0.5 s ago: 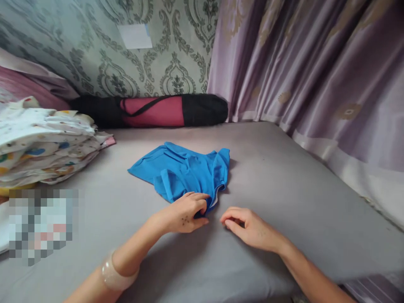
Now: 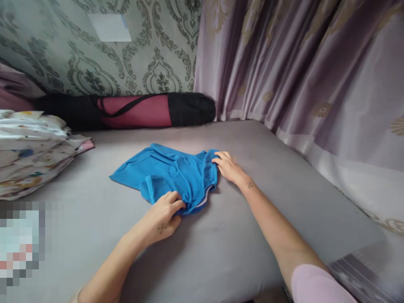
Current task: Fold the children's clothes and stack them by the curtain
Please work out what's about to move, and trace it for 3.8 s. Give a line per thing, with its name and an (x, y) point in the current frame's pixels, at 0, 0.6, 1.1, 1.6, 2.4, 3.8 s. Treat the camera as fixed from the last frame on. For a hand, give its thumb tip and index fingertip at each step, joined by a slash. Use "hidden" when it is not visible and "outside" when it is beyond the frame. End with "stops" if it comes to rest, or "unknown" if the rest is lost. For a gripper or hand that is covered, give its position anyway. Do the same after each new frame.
blue Pepsi T-shirt: (172, 174) (175, 180) (171, 182) (169, 182) (171, 182) (192, 158)
left hand: (176, 215)/(186, 212) (153, 183)/(150, 185) (154, 188)/(153, 190) (152, 186)/(150, 186) (149, 182)/(147, 184) outside/(86, 0)
right hand: (219, 164)/(211, 164) (232, 177)/(229, 175) (203, 170)/(205, 180) (203, 182)/(205, 184) (200, 173)/(202, 178) (242, 10)/(236, 24)

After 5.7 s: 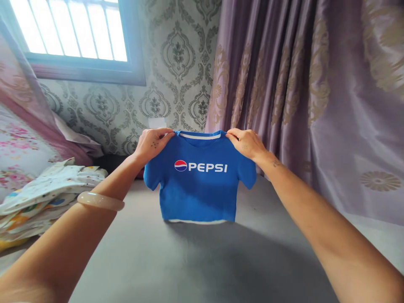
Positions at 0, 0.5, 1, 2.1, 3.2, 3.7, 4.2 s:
blue Pepsi T-shirt: (199, 181) (196, 189) (188, 262) (194, 263) (192, 253) stops
left hand: (173, 134)/(173, 134) (150, 129)/(154, 122) (162, 160)/(161, 156) (177, 194)/(177, 195) (164, 202)/(159, 206) (162, 197)/(157, 199) (153, 202)/(149, 208)
right hand: (228, 134)/(225, 135) (245, 128)/(239, 127) (230, 159)/(229, 162) (210, 195)/(210, 197) (229, 202)/(230, 203) (231, 197)/(230, 197) (233, 199)/(234, 201)

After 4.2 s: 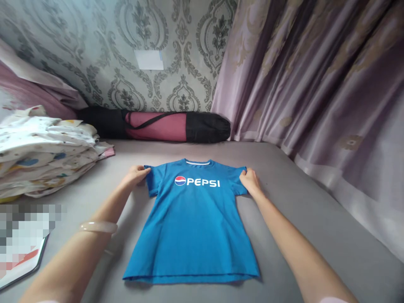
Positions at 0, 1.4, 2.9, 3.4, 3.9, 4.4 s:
left hand: (151, 168)/(147, 173) (187, 170)/(185, 161) (134, 282)/(135, 243) (137, 255)/(141, 243) (130, 262)/(138, 238) (119, 277)/(137, 264)
right hand: (244, 172)/(243, 173) (212, 169)/(214, 163) (260, 268)/(247, 251) (258, 261)/(246, 242) (261, 262)/(248, 241) (258, 279)/(240, 277)

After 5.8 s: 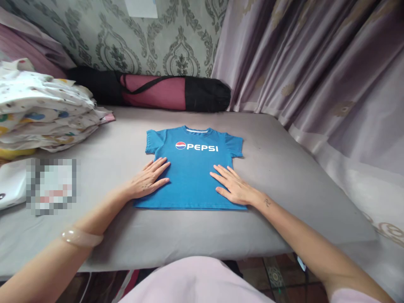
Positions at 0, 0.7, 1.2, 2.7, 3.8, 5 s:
left hand: (169, 181)/(171, 164) (184, 177)/(182, 162) (181, 179)/(182, 164) (180, 179)/(176, 163) (178, 178)/(174, 163) (148, 198)/(133, 211)
right hand: (217, 190)/(210, 174) (206, 160)/(208, 150) (210, 135)/(214, 130) (158, 138)/(163, 130) (226, 159)/(225, 148) (247, 202)/(252, 212)

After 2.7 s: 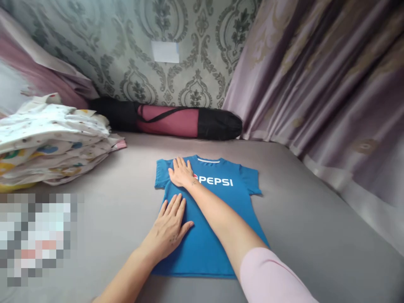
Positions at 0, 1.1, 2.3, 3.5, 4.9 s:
left hand: (192, 223)/(187, 200) (189, 222)/(184, 200) (155, 260)/(134, 279) (263, 178)/(256, 176) unknown
right hand: (168, 169)/(174, 160) (243, 198)/(241, 184) (280, 267)/(290, 286) (272, 248)/(274, 256) (258, 270)/(241, 250)

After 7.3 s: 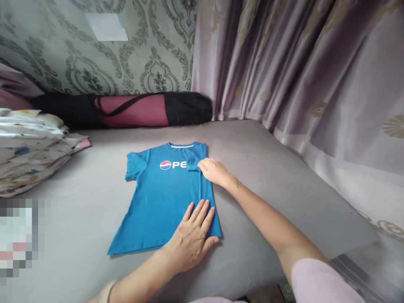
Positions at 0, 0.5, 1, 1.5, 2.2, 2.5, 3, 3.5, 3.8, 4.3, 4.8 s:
left hand: (218, 241)/(217, 210) (216, 241)/(219, 212) (216, 242)/(223, 216) (214, 233)/(218, 210) (214, 241)/(223, 218) (200, 214)/(204, 201) (179, 196)/(185, 191) (179, 198)/(184, 192) (180, 198)/(185, 192) (134, 197)/(133, 193) (128, 198)/(128, 198)
right hand: (199, 165)/(198, 168) (188, 149)/(184, 148) (189, 146)/(186, 145) (195, 164)/(198, 155) (196, 147)/(200, 141) (197, 154)/(200, 145) (196, 185)/(198, 171) (191, 237)/(190, 209) (192, 226)/(189, 202) (199, 175)/(196, 173) (184, 153)/(187, 151)

